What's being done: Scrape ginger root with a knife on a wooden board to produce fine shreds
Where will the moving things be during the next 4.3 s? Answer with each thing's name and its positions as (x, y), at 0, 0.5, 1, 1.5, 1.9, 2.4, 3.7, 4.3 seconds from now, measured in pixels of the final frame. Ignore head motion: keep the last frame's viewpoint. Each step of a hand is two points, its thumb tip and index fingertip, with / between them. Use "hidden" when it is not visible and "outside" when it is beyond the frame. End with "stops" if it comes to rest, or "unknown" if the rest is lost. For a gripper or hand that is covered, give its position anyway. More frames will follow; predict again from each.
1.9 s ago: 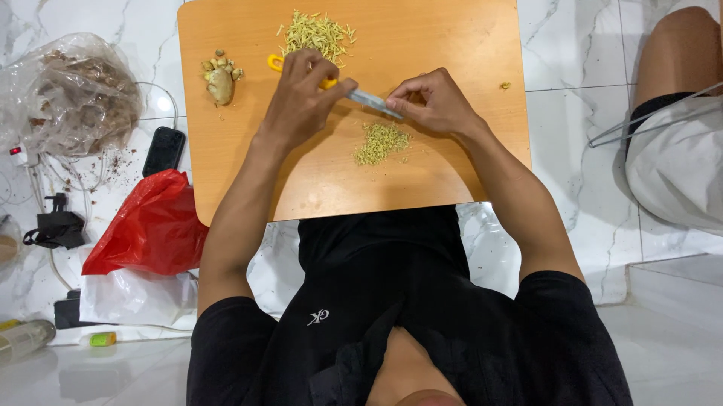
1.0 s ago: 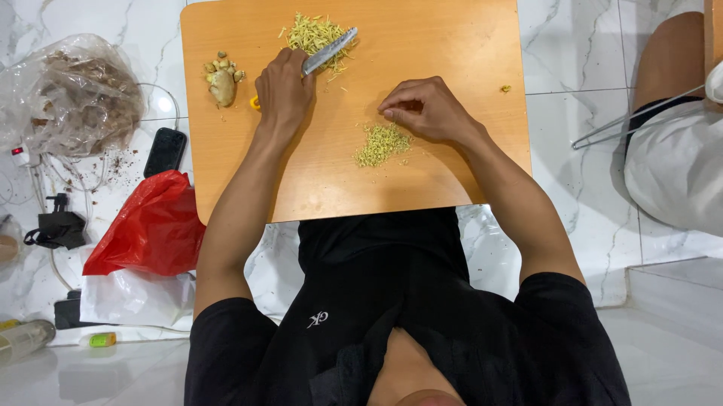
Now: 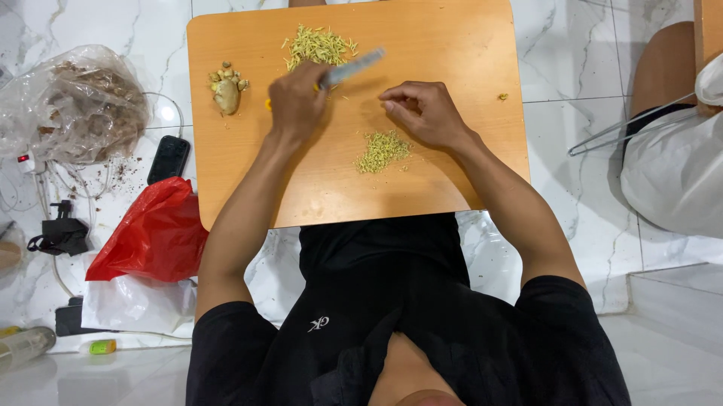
yellow-handled knife: (327, 79) (367, 114) (325, 75) (345, 107) (339, 82) (348, 98) (347, 112) (360, 117)
thin ginger sliver: hidden hidden (390, 92) (385, 101) stops
left hand: (329, 71)/(334, 73) (370, 113)/(378, 107) (324, 92)/(326, 61) (365, 118)/(350, 89) (341, 89)/(343, 73) (350, 102)/(353, 104) (360, 112)/(355, 81) (356, 121)/(364, 104)
right hand: (384, 107)/(380, 101) (384, 110)/(380, 107) (394, 99)/(393, 98) (392, 106)/(393, 103) (394, 108)/(394, 102) (390, 95)/(384, 83) (393, 103)/(393, 93) (387, 106)/(390, 108)

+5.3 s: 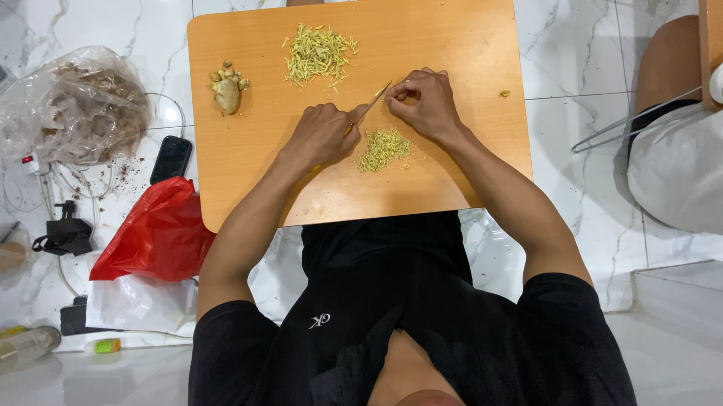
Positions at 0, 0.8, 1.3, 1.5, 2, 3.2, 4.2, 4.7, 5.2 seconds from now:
left hand: (351, 128)/(362, 109) (355, 127)/(362, 117) (355, 129)/(365, 116) (357, 128)/(364, 117) (353, 131)/(360, 117) (356, 130)/(363, 118) (354, 135)/(361, 125) (355, 135)/(362, 128) (357, 133)/(360, 122)

